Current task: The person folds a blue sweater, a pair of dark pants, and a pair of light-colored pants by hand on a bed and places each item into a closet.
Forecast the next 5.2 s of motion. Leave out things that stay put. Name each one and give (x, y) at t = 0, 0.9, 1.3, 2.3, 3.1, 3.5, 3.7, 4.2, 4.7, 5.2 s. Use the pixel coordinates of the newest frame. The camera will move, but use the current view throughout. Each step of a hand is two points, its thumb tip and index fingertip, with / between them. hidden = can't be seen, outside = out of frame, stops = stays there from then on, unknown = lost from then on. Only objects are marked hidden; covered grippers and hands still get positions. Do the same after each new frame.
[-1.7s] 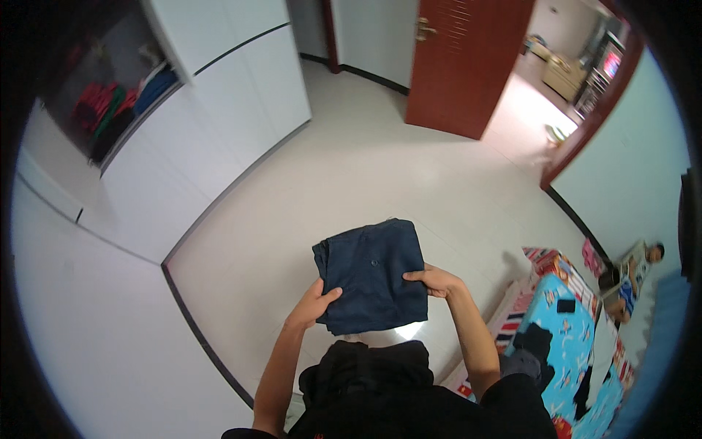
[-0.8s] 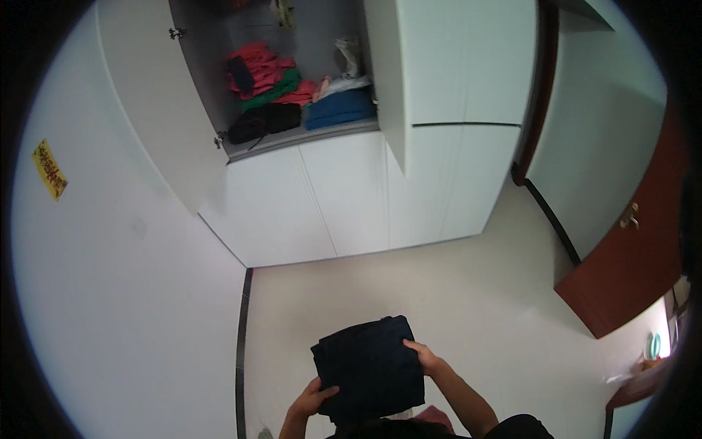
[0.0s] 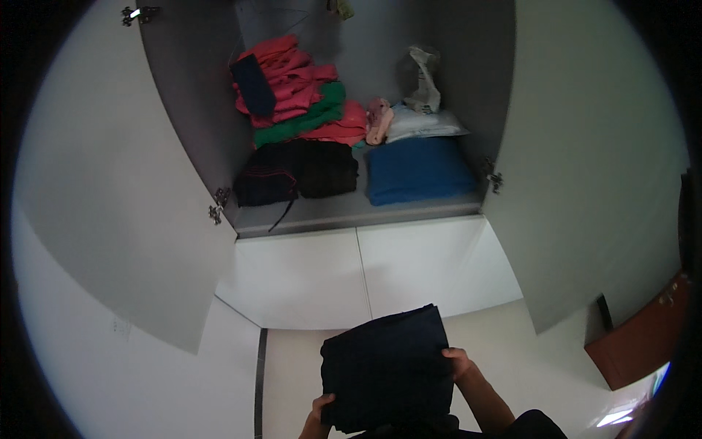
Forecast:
folded dark navy pants: (387, 370) (277, 156) (277, 159) (272, 165) (274, 179) (266, 179) (266, 179) (266, 179) (266, 179) hidden
left hand: (333, 390)/(342, 384) (236, 148)/(241, 147) (229, 149)/(235, 144) (273, 160)/(265, 154) (271, 145)/(266, 140) (261, 194)/(261, 192) (275, 272)/(277, 272) (258, 397)/(257, 393) unknown
right hand: (439, 349)/(421, 348) (305, 126)/(298, 131) (298, 134)/(293, 139) (292, 126)/(295, 135) (281, 148)/(284, 137) (289, 160)/(290, 146) (289, 204)/(285, 197) (252, 321)/(248, 320) outside unknown

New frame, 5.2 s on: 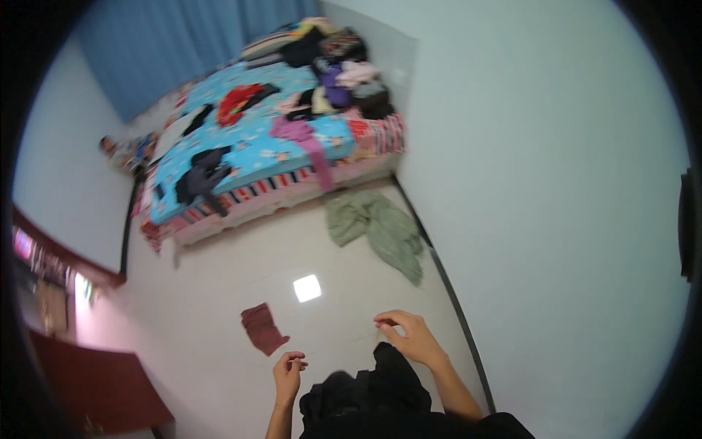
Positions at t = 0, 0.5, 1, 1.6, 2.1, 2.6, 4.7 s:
light gray pants: (174, 135) (174, 135) (174, 135) (174, 135) (174, 135) (177, 130) (197, 74)
left hand: (296, 354)/(302, 353) (227, 290)/(230, 288) (174, 181)/(178, 180) (185, 133)/(187, 132) (181, 134)/(180, 134) (184, 128)/(184, 125) (140, 105)/(141, 106)
right hand: (382, 324)/(377, 318) (243, 205)/(243, 206) (215, 137)/(216, 138) (200, 105)/(200, 106) (195, 123)/(196, 124) (205, 127)/(206, 129) (197, 21)/(199, 20)

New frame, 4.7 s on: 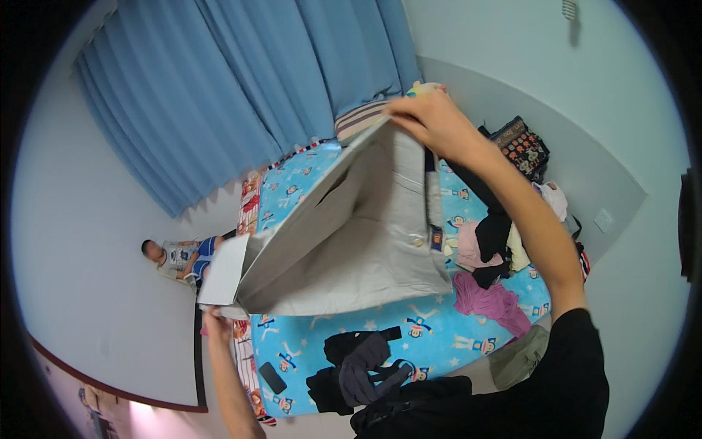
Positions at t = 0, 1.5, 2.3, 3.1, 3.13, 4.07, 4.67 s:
light gray pants: (346, 241) (273, 208) (280, 215) (306, 225) (308, 225) (322, 185) (299, 187)
left hand: (210, 298)/(214, 302) (119, 163)/(114, 160) (123, 137)/(158, 135) (215, 116)/(213, 113) (217, 114)/(214, 116) (169, 130)/(167, 130) (197, 65)/(176, 59)
right hand: (394, 116)/(392, 110) outside (221, 33)/(239, 20) (229, 89)/(231, 88) (234, 90)/(236, 86) (276, 33)/(305, 15) (200, 79)/(240, 36)

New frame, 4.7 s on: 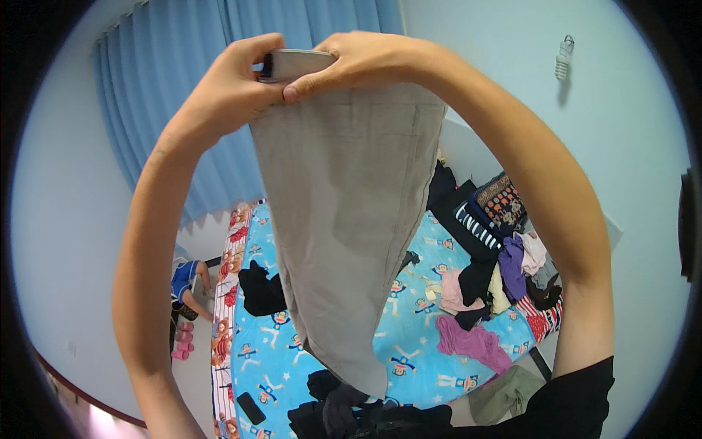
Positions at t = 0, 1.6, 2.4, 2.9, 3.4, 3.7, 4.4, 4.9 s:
light gray pants: (340, 219) (457, 264) (482, 288) (507, 299) (414, 328) (381, 361) (366, 352) (354, 350)
left hand: (304, 91)/(280, 76) (349, 368)/(348, 362) (352, 379)/(351, 371) (354, 386)/(356, 381) (317, 384)/(315, 380) (278, 355)/(278, 353) (357, 313)/(358, 307) (328, 304)/(353, 312)

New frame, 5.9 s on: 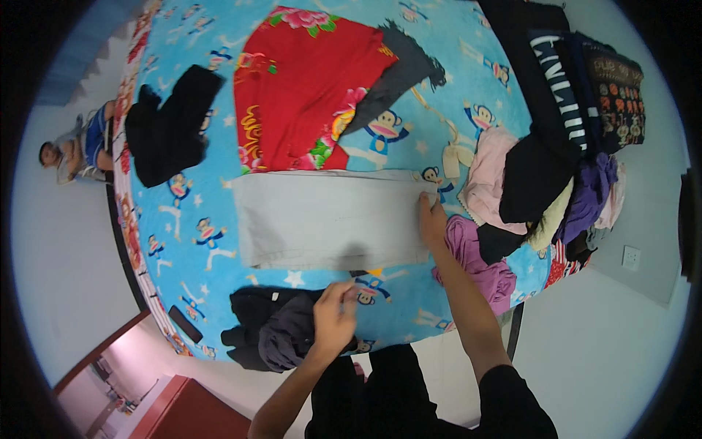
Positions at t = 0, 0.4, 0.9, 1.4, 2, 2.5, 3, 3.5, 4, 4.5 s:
light gray pants: (335, 219) (337, 217) (327, 222) (325, 218) (291, 228) (282, 235) (279, 230) (275, 225) (270, 225) (276, 214)
left hand: (352, 289)/(355, 284) (402, 209)/(394, 179) (230, 219)/(211, 205) (281, 216)/(259, 197) (244, 264)/(240, 257) (249, 266)/(243, 258) (246, 273)/(234, 262) (238, 259)/(237, 267) (236, 259)/(232, 256) (263, 251)/(253, 236)
right hand: (423, 196)/(427, 195) (423, 192)/(425, 192) (422, 191)/(423, 197) (422, 190)/(424, 202) (311, 188)/(313, 178) (224, 191)/(233, 184) (222, 185)/(229, 178) (226, 190)/(229, 174) (229, 188)/(230, 179) (342, 191)/(348, 175)

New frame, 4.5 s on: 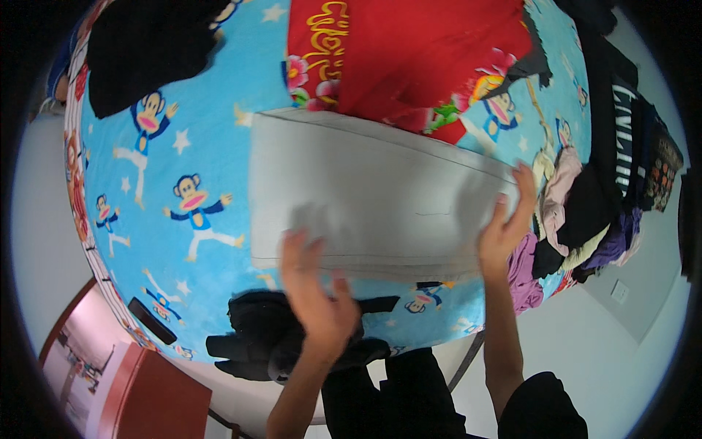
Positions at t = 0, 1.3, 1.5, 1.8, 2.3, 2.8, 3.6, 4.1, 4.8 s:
light gray pants: (378, 198) (456, 215) (502, 218) (512, 213) (511, 220) (473, 203) (439, 212) (416, 208) (347, 234)
left hand: (340, 265)/(319, 234) (351, 203)/(321, 163) (527, 242)/(520, 178) (555, 244)/(560, 208) (508, 267)/(513, 223) (440, 217)/(439, 174) (426, 218)/(432, 177) (423, 210)/(429, 172) (313, 182)/(358, 158)
right hand: (500, 190)/(512, 169) (533, 210)/(546, 192) (534, 210)/(549, 192) (533, 206)/(546, 190) (537, 208)/(549, 191) (536, 210)/(548, 194) (529, 211)/(525, 198) (520, 225)/(521, 204) (372, 286)/(388, 235)

